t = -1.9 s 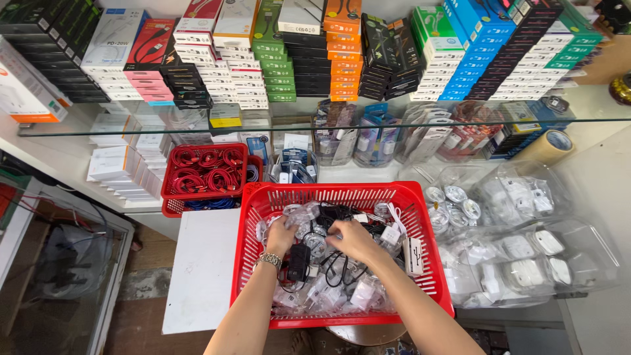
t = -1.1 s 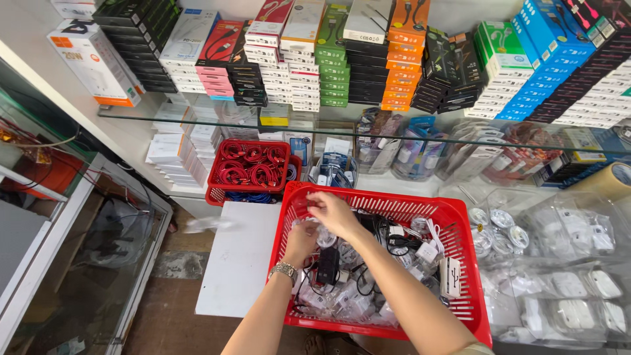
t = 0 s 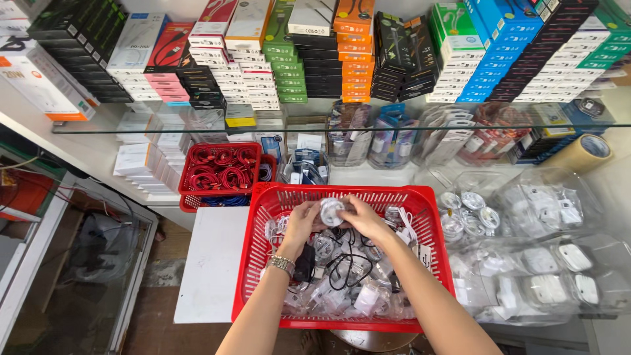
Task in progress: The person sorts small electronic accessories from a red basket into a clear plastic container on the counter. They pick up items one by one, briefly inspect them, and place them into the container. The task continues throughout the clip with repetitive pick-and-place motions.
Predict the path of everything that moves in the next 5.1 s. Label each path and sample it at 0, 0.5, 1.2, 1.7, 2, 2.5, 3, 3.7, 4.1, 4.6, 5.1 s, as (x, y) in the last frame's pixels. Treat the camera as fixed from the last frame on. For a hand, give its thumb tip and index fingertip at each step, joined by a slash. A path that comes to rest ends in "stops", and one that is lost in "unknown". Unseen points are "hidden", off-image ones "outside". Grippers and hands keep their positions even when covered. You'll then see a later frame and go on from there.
white coiled cable in round wrap: (332, 211) (442, 181) hidden hidden hidden hidden hidden hidden hidden hidden hidden
white coiled cable in clear wrap: hidden hidden hidden hidden hidden hidden (315, 244) (313, 205) (328, 195) (373, 171) (441, 192)
white coiled cable in round wrap: hidden hidden hidden hidden (284, 225) (284, 225) (291, 225) (295, 219) (312, 205) (344, 180) (427, 189)
left hand: (319, 207)/(324, 206) (429, 186)/(421, 178) (425, 194)/(429, 190) (299, 223)/(298, 221) (288, 236)/(289, 235) (287, 239)/(263, 219) (278, 233)/(279, 223) (296, 228)/(295, 207) (309, 210)/(304, 195) (335, 184)/(338, 180) (416, 189)/(417, 189)
right hand: (337, 211)/(336, 204) (450, 181)/(446, 175) (451, 180)/(449, 175) (335, 224)/(329, 223) (320, 240)/(323, 237) (322, 246)/(321, 234) (321, 244)/(318, 232) (319, 204)/(314, 198) (332, 195)/(329, 185) (383, 172)/(379, 163) (446, 196)/(445, 183)

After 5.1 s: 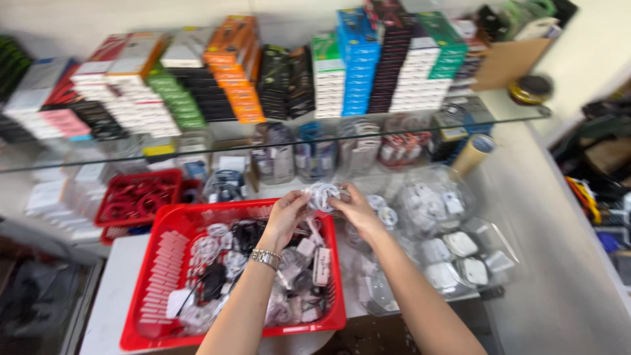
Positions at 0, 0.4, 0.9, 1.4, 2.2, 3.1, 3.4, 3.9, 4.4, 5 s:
white coiled cable in clear wrap: (329, 196) (382, 204) hidden hidden hidden hidden hidden hidden hidden hidden
white coiled cable in round wrap: (317, 195) (375, 203) hidden hidden hidden hidden hidden hidden hidden hidden
white charger in clear bag: hidden hidden hidden hidden hidden hidden hidden (283, 269) (279, 232) (315, 207)
white rectangular USB hub: (321, 266) (321, 266) (321, 266) hidden hidden (293, 249) (305, 257) (312, 254) stops
left hand: (305, 196)/(309, 196) (370, 200)/(366, 191) (336, 201)/(341, 198) (264, 281)/(264, 273) (249, 248)/(251, 243) (281, 239)/(287, 226) (276, 243)/(277, 236) (264, 255)/(269, 248) (272, 250)/(275, 235) (309, 224)/(305, 214)
right hand: (332, 199)/(334, 188) (383, 207)/(389, 193) (348, 202)/(345, 195) (295, 280)/(290, 256) (300, 285)/(290, 264) (285, 220)/(285, 216) (298, 237)/(300, 229) (289, 274)/(286, 262) (285, 240)/(281, 224) (319, 219)/(318, 210)

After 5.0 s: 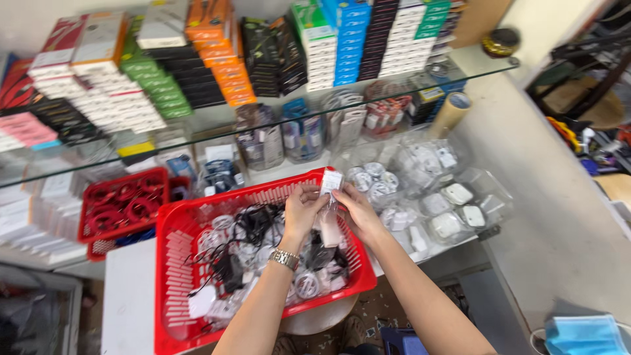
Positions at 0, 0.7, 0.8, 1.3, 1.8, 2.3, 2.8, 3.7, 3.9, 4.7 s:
white charger in clear bag: (331, 181) (416, 145) (410, 153) hidden hidden hidden hidden hidden hidden hidden
small rounded white charger: hidden hidden hidden hidden hidden (282, 254) (290, 225) hidden hidden hidden
long white charger in clear bag: hidden hidden hidden hidden hidden (286, 285) (286, 285) (286, 278) (282, 242) (305, 220)
left hand: (329, 198)/(322, 189) (415, 173)/(413, 156) (415, 174)/(413, 158) (360, 167)/(362, 162) (274, 208)/(281, 207) (271, 250)/(274, 252) (275, 233)/(282, 229) (260, 241)/(265, 243) (263, 244)/(269, 245) (279, 292)/(267, 261)
right hand: (337, 192)/(333, 184) (418, 155)/(424, 141) (414, 162)/(413, 152) (373, 164)/(370, 157) (311, 216)/(307, 211) (285, 262)/(284, 247) (297, 235)/(287, 218) (280, 261)/(281, 258) (291, 226)/(285, 226) (292, 199)/(283, 200)

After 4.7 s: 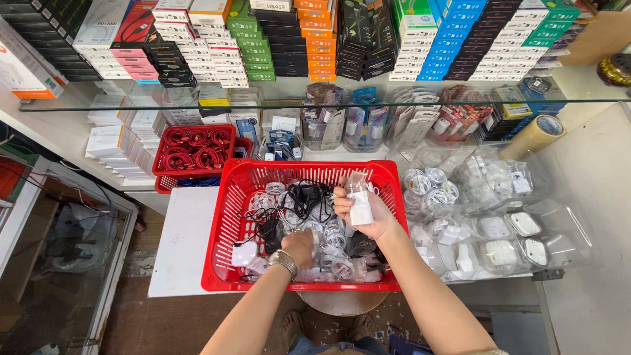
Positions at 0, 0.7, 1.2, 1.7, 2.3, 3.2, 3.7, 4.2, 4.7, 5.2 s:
long white charger in clear bag: (361, 208) (361, 202) (365, 195) (430, 200) (434, 244) stops
bagged white charger with label: hidden (321, 203) (344, 207) (393, 204) (436, 196) (506, 187) hidden hidden hidden hidden
bagged white charger with label: hidden hidden hidden hidden hidden hidden hidden hidden (300, 240) (293, 199)
left hand: (311, 268)/(306, 236) (313, 203)/(321, 187) (354, 196)/(362, 191) (406, 195)/(410, 194) (435, 181)/(438, 170) (494, 173)/(491, 173) (415, 164)/(422, 165) (303, 216)/(302, 223) (298, 243)/(301, 237) (285, 200)/(298, 195)
right hand: (351, 184)/(342, 182) (367, 172)/(344, 170) (381, 176)/(368, 173) (452, 188)/(449, 184) (454, 208)/(448, 200) (519, 192)/(523, 189) (440, 169)/(435, 166) (322, 231)/(320, 228) (310, 229)/(307, 231) (308, 206)/(299, 194)

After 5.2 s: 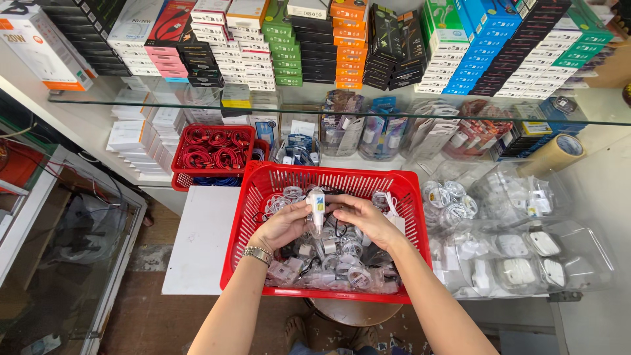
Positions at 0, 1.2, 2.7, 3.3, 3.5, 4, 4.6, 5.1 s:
bagged white charger with label: (317, 205) (332, 217) (524, 179) (513, 181) hidden hidden hidden hidden
white charger in clear bag: hidden (357, 201) (557, 181) (527, 197) (540, 203) hidden hidden hidden
left hand: (308, 206)/(321, 201) (327, 198)/(330, 202) (514, 189)/(505, 178) (523, 214)/(521, 198) (529, 197)/(532, 193) (440, 179)/(444, 176) (326, 202)/(330, 201) (310, 224)/(312, 222)
right hand: (334, 213)/(324, 200) (359, 202)/(354, 194) (527, 187)/(537, 179) (529, 195)/(523, 191) (554, 183)/(546, 176) (457, 184)/(452, 175) (347, 232)/(345, 229) (334, 250)/(337, 235)

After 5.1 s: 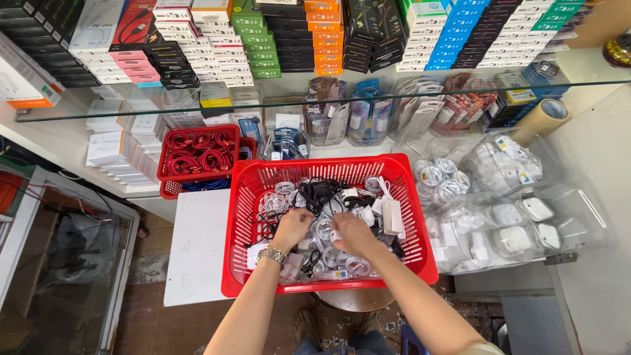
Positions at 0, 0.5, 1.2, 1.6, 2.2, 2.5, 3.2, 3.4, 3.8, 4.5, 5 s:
coiled white cable: (327, 232) (344, 212) (369, 207) (387, 193) (453, 156) (435, 161) hidden hidden hidden hidden hidden
coiled white cable: hidden hidden (343, 217) (366, 193) (440, 157) (428, 162) hidden hidden hidden hidden hidden
small white cable coil: hidden hidden hidden hidden hidden hidden hidden hidden hidden (370, 213) (385, 208)
left hand: (308, 219)/(310, 216) (335, 217)/(336, 210) (342, 212)/(337, 211) (360, 191)/(360, 193) (439, 157)/(433, 146) (436, 162)/(429, 149) (436, 156)/(434, 149) (405, 162)/(406, 158) (326, 188)/(330, 186) (331, 223)/(334, 219) (352, 225)/(344, 210)
right hand: (336, 243)/(337, 227) (343, 220)/(349, 211) (374, 206)/(374, 206) (393, 196)/(385, 187) (450, 159)/(453, 155) (430, 167)/(434, 160) (438, 162)/(441, 151) (415, 170)/(412, 161) (362, 208)/(359, 203) (372, 218)/(374, 210) (393, 212)/(394, 207)

